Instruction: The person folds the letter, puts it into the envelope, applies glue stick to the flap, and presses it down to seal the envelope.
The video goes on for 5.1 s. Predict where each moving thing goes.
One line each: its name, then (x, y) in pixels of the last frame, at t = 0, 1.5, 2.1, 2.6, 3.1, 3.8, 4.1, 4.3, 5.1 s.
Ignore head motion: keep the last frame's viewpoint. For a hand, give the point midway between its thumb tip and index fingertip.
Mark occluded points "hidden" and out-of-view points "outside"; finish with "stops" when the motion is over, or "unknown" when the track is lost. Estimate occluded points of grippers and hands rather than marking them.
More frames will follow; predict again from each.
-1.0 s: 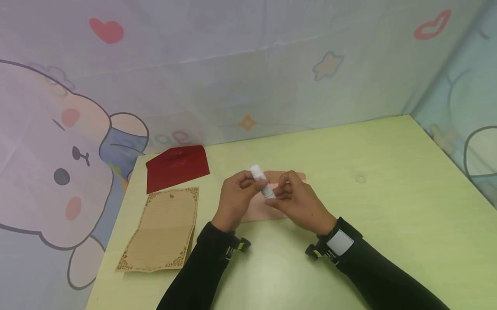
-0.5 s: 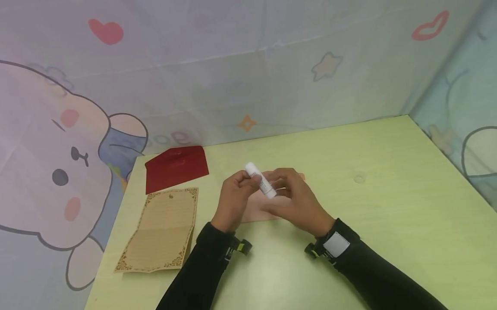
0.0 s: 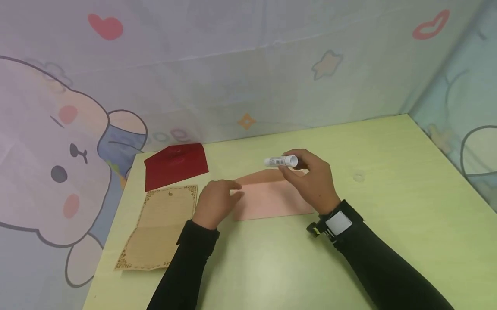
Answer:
white glue stick: (281, 161) (280, 173) (272, 175) (279, 171) (275, 174) (274, 171) (275, 174) (285, 173) (292, 171)
left hand: (255, 189) (260, 210) stops
right hand: (286, 163) (280, 176) (276, 179) (279, 176) (277, 178) (274, 175) (276, 178) (283, 179) (296, 170)

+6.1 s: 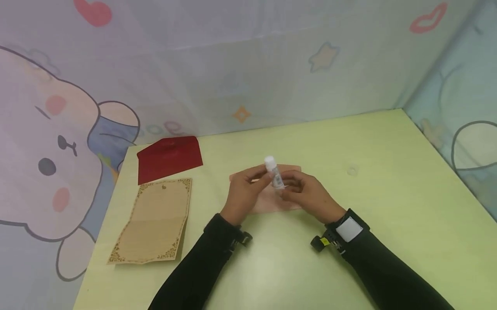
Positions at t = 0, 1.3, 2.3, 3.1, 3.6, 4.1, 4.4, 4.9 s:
white glue stick: (274, 173) (270, 179) (276, 178) (332, 174) (334, 176) (341, 175) stops
left hand: (279, 170) (276, 173) (279, 177) (245, 200) (247, 189) (257, 175) (260, 182) (261, 188)
right hand: (280, 183) (278, 182) (282, 182) (336, 180) (329, 164) (283, 172) (280, 184) (274, 192)

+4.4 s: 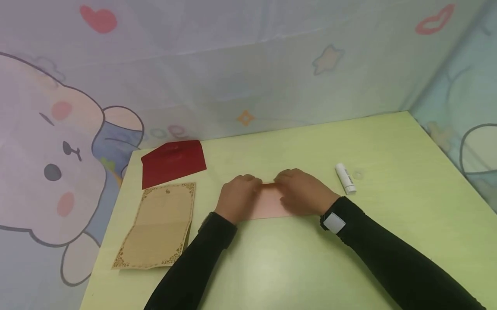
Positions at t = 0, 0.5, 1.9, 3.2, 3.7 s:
left hand: (263, 185) (265, 192) (254, 196) (250, 203) (258, 209)
right hand: (284, 188) (278, 196) (300, 189) (301, 194) (303, 206)

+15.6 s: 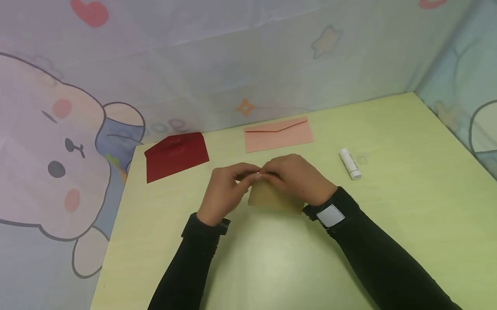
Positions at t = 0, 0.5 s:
tan letter paper with ornate border: (270, 195) (260, 181)
left hand: (267, 174) (248, 165)
right hand: (266, 178) (278, 171)

